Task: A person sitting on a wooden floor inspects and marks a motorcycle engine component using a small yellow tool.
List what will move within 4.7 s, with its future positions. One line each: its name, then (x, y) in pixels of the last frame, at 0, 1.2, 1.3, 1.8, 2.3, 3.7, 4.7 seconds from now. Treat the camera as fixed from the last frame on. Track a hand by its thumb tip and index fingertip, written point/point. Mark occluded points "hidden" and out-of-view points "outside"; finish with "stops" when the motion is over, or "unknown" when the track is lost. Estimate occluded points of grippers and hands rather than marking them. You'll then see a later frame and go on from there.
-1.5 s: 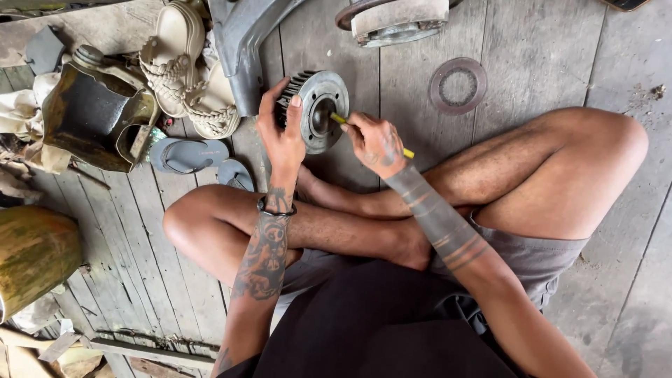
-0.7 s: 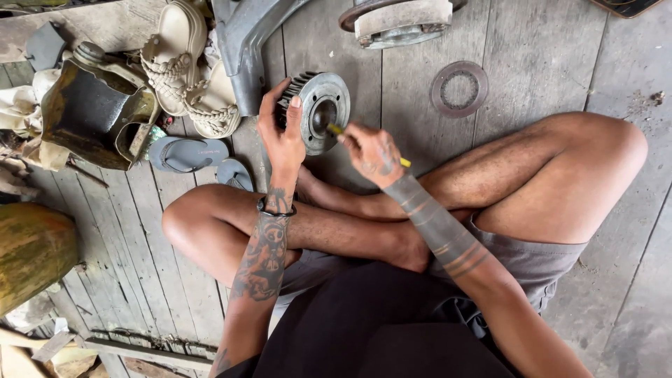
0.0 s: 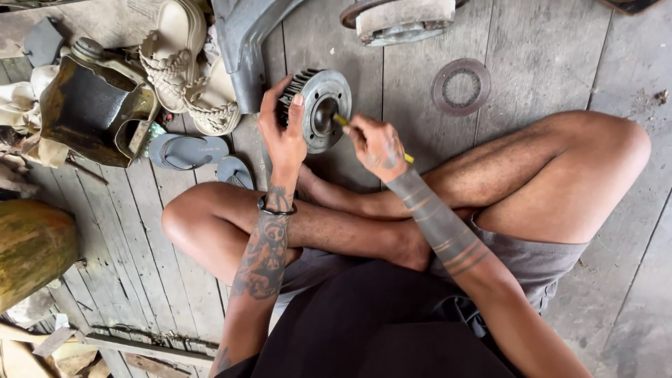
round finned metal cylinder head: (319, 109) (320, 114) (320, 113) (328, 114) (330, 112) (322, 145) (341, 147)
small yellow brush tool: (373, 139) (399, 89) (398, 86) (368, 120) (378, 127) hidden (192, 210)
left hand: (298, 94)/(292, 76) (308, 111)/(314, 81) (307, 114)/(315, 83) (320, 106)/(317, 74) (329, 102)/(314, 81) (334, 149)/(318, 126) (349, 163)/(330, 134)
right hand: (349, 128)/(353, 133) (412, 105)/(417, 105) (410, 105)/(415, 104) (366, 134)/(367, 129) (370, 122)/(372, 124) (355, 175)/(360, 174) (314, 135)/(316, 130)

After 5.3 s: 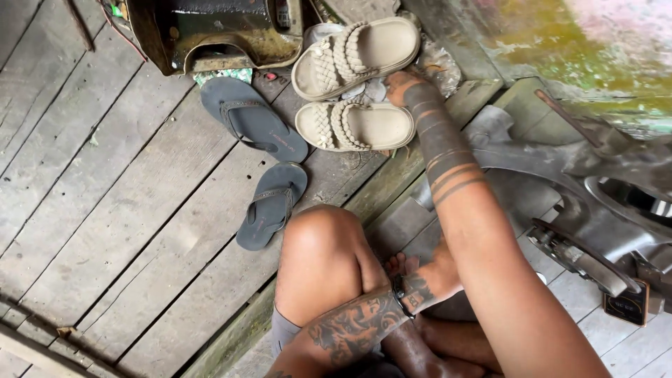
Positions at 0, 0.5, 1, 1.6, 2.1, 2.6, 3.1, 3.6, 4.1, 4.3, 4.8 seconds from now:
round finned metal cylinder head: (483, 244) (507, 255) (528, 245) (512, 248) (512, 245) (515, 249) (536, 255) (581, 266) (570, 265) (591, 280) (578, 276)
small yellow brush tool: (540, 299) (540, 299) (540, 299) (540, 299) (540, 299) (540, 299) (607, 331) (663, 363) outside (655, 340) (617, 328)
white rag: (378, 90) (432, 86) (484, 58) (506, 53) (561, 48) (522, 50) stops
left hand: (479, 247)/(471, 217) (508, 261)/(507, 228) (529, 259)/(513, 221) (521, 250)/(503, 211) (522, 248)/(504, 210) (539, 234)/(508, 201) (552, 240)/(551, 220) (592, 247)/(584, 226) (580, 244)/(571, 224) (611, 263)/(599, 235) (592, 260)/(587, 235)
right hand: (395, 92)/(388, 85) (442, 76)/(441, 78) (523, 59)/(516, 43) (555, 69)/(566, 56) (602, 60)/(623, 65) (588, 267)/(615, 241) (552, 298)/(554, 296) (590, 306)/(586, 294) (588, 285)/(585, 277) (577, 290)/(577, 283) (565, 292)/(563, 285)

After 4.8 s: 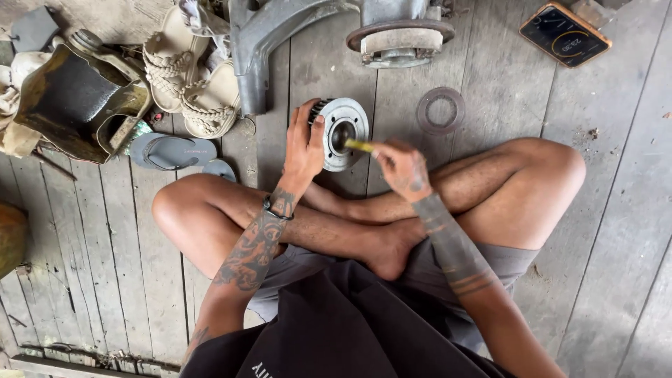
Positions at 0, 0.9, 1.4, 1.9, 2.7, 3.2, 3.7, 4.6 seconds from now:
round finned metal cylinder head: (340, 133) (340, 138) (344, 146) (337, 148) (343, 143) (339, 147) stops
small yellow brush tool: (380, 151) (400, 142) (403, 139) (375, 157) (398, 145) (380, 161) (378, 162) (392, 147)
left hand: (317, 116)/(321, 100) (351, 104)/(339, 112) (361, 109)/(348, 112) (356, 112)/(343, 115) (354, 109)/(345, 114) (358, 110)/(345, 122) (354, 108)/(343, 120) (338, 117)/(337, 120)
right hand: (377, 150)/(369, 146) (380, 146)/(380, 146) (383, 137)/(381, 137) (374, 151)/(370, 154) (380, 141)/(382, 146) (375, 157)/(375, 163) (371, 156)/(374, 161) (375, 146)/(383, 149)

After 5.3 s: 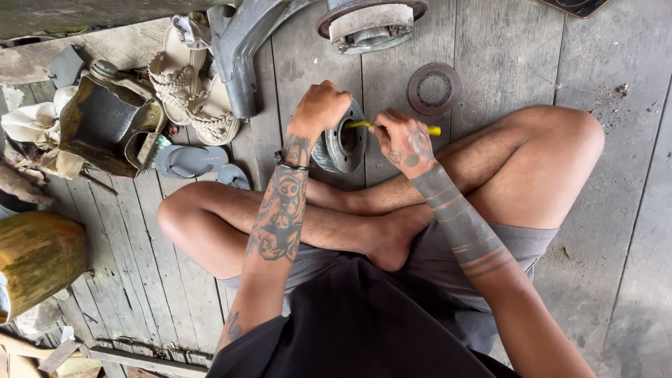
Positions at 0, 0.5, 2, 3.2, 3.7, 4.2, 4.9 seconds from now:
round finned metal cylinder head: (340, 138) (340, 139) (337, 148) (337, 146) (336, 146) (337, 148) (329, 126)
small yellow brush tool: (393, 127) (396, 136) (388, 151) (388, 148) (395, 141) (401, 133) (399, 119)
left hand: (336, 106)/(333, 110) (350, 89)/(339, 107) (315, 112)/(332, 115) (322, 113)/(333, 108) (321, 114)/(333, 109) (322, 114)/(334, 112) (299, 107)/(295, 96)
right hand: (375, 127)/(381, 132) (371, 134)/(386, 139) (372, 150)/(379, 152) (370, 150)/(377, 154) (374, 144)/(382, 147) (375, 136)/(381, 140) (400, 117)/(397, 120)

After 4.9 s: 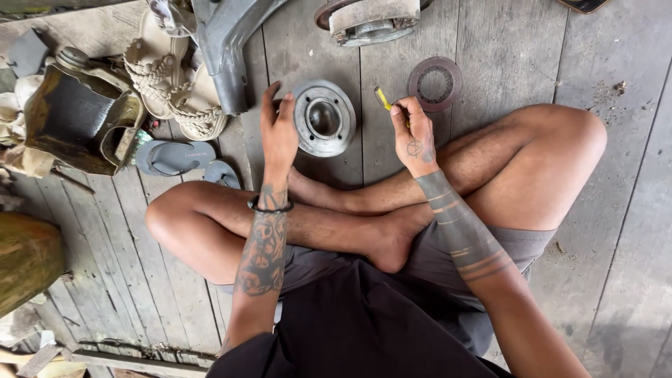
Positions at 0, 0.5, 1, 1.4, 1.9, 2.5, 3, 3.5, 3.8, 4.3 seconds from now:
round finned metal cylinder head: (321, 118) (328, 148) (324, 151) (328, 130) (334, 119) (340, 127) (321, 108) stops
small yellow brush tool: (395, 110) (391, 110) (388, 110) (388, 106) (386, 116) (384, 115) (368, 131) (357, 124) stops
left hand: (290, 98)/(284, 86) (304, 174)/(282, 165) (308, 113)/(306, 121) (297, 99)/(296, 114) (307, 108)/(289, 106) (324, 110)/(314, 98) (319, 109)/(294, 78) (332, 114)/(305, 81) (328, 112)/(302, 85) (322, 114)/(299, 89)
right hand: (396, 108)/(393, 111) (391, 106)/(389, 108) (389, 107)/(388, 107) (389, 106)/(388, 104) (383, 114)/(384, 112) (384, 116)/(383, 112) (366, 129)/(354, 110) (360, 133)/(345, 120) (358, 130)/(346, 121) (357, 137)/(340, 125)

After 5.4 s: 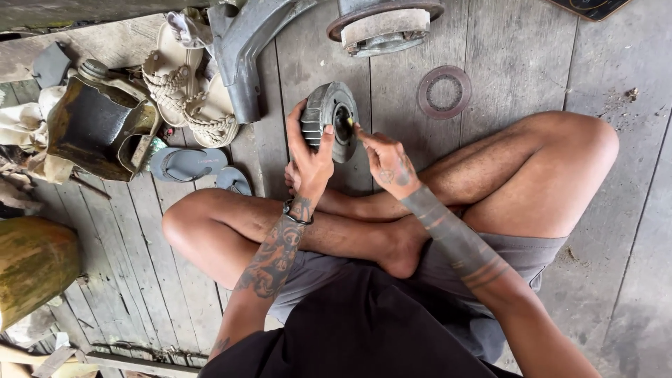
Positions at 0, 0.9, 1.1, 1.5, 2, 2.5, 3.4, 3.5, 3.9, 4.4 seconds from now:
small yellow brush tool: (365, 135) (365, 156) (363, 152) (364, 143) (360, 148) (358, 150) (361, 143) (354, 153) (363, 140) (362, 142)
right hand: (364, 145)/(350, 134) (364, 155)/(350, 144) (362, 153)/(348, 140) (364, 151)/(349, 139) (363, 152)/(346, 137) (361, 151)/(346, 139) (363, 147)/(346, 137) (356, 155)/(341, 145) (362, 146)/(348, 136) (362, 149)/(348, 138)

